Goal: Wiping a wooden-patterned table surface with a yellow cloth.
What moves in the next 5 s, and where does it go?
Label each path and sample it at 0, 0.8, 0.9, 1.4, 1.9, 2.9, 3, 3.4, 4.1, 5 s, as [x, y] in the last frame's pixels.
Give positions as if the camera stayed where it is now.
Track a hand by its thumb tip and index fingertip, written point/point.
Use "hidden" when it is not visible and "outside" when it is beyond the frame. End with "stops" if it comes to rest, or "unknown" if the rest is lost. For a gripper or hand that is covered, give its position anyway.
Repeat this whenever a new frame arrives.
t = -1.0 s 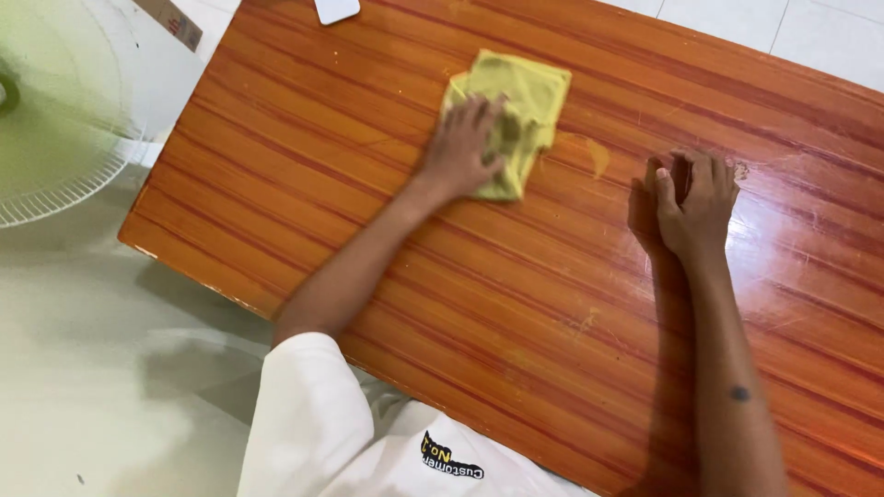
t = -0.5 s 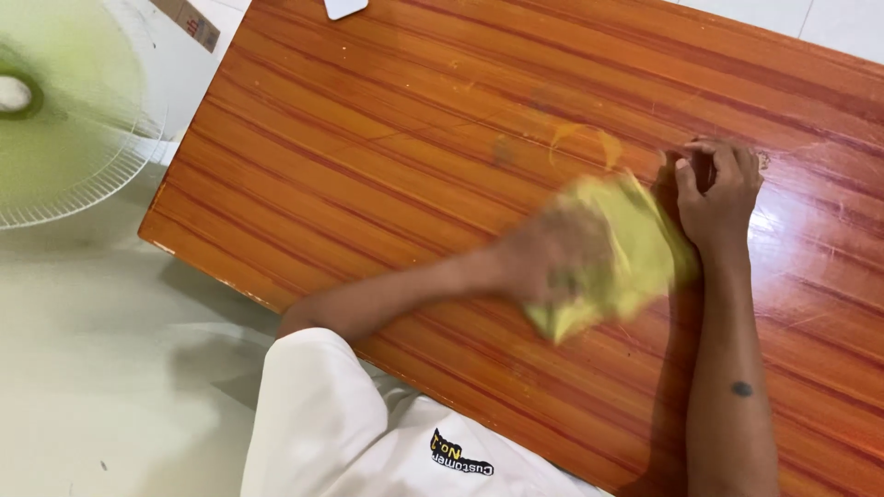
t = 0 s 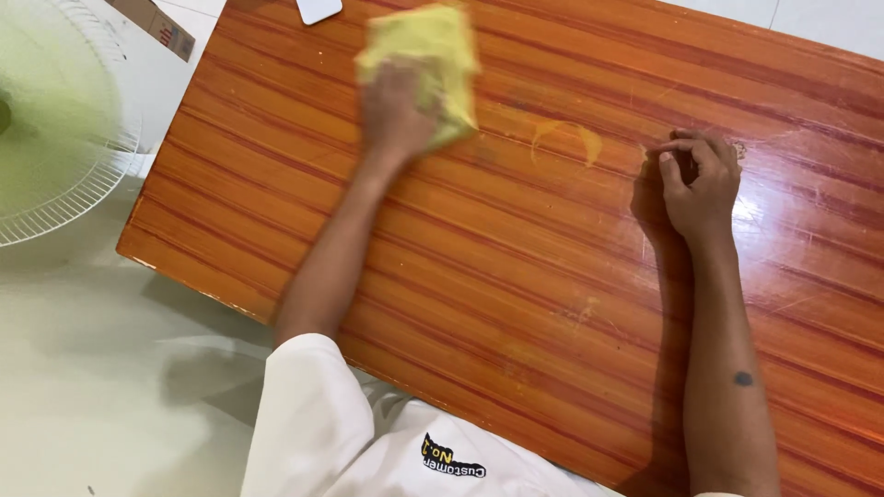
yellow cloth: [420, 77] [563, 191] [516, 127] [518, 143] [549, 158] [559, 192] [492, 122] [497, 150] [429, 109] [432, 103]
left hand: [444, 102]/[417, 62] [550, 221]/[566, 176] [513, 161]/[513, 117] [525, 179]/[521, 133] [536, 195]/[542, 145] [561, 227]/[576, 196] [512, 155]/[508, 124] [523, 188]/[513, 160] [466, 127]/[450, 87] [463, 131]/[449, 94]
right hand: [670, 157]/[667, 153] [667, 158]/[667, 154] [668, 159]/[667, 156] [670, 163]/[670, 158] [669, 163]/[668, 158] [669, 168]/[670, 162] [669, 167]/[672, 162] [663, 168]/[667, 163] [656, 168]/[659, 158] [652, 168]/[654, 161]

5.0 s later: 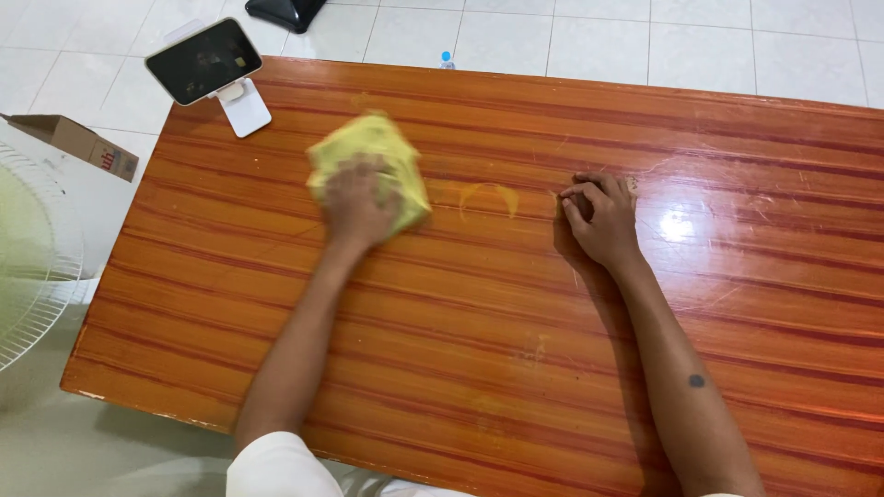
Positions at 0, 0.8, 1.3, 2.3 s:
yellow cloth: [369, 174] [482, 243] [432, 212] [489, 251]
left hand: [401, 194]/[383, 165] [485, 274]/[494, 246] [457, 245]/[447, 210] [501, 288]/[506, 252]

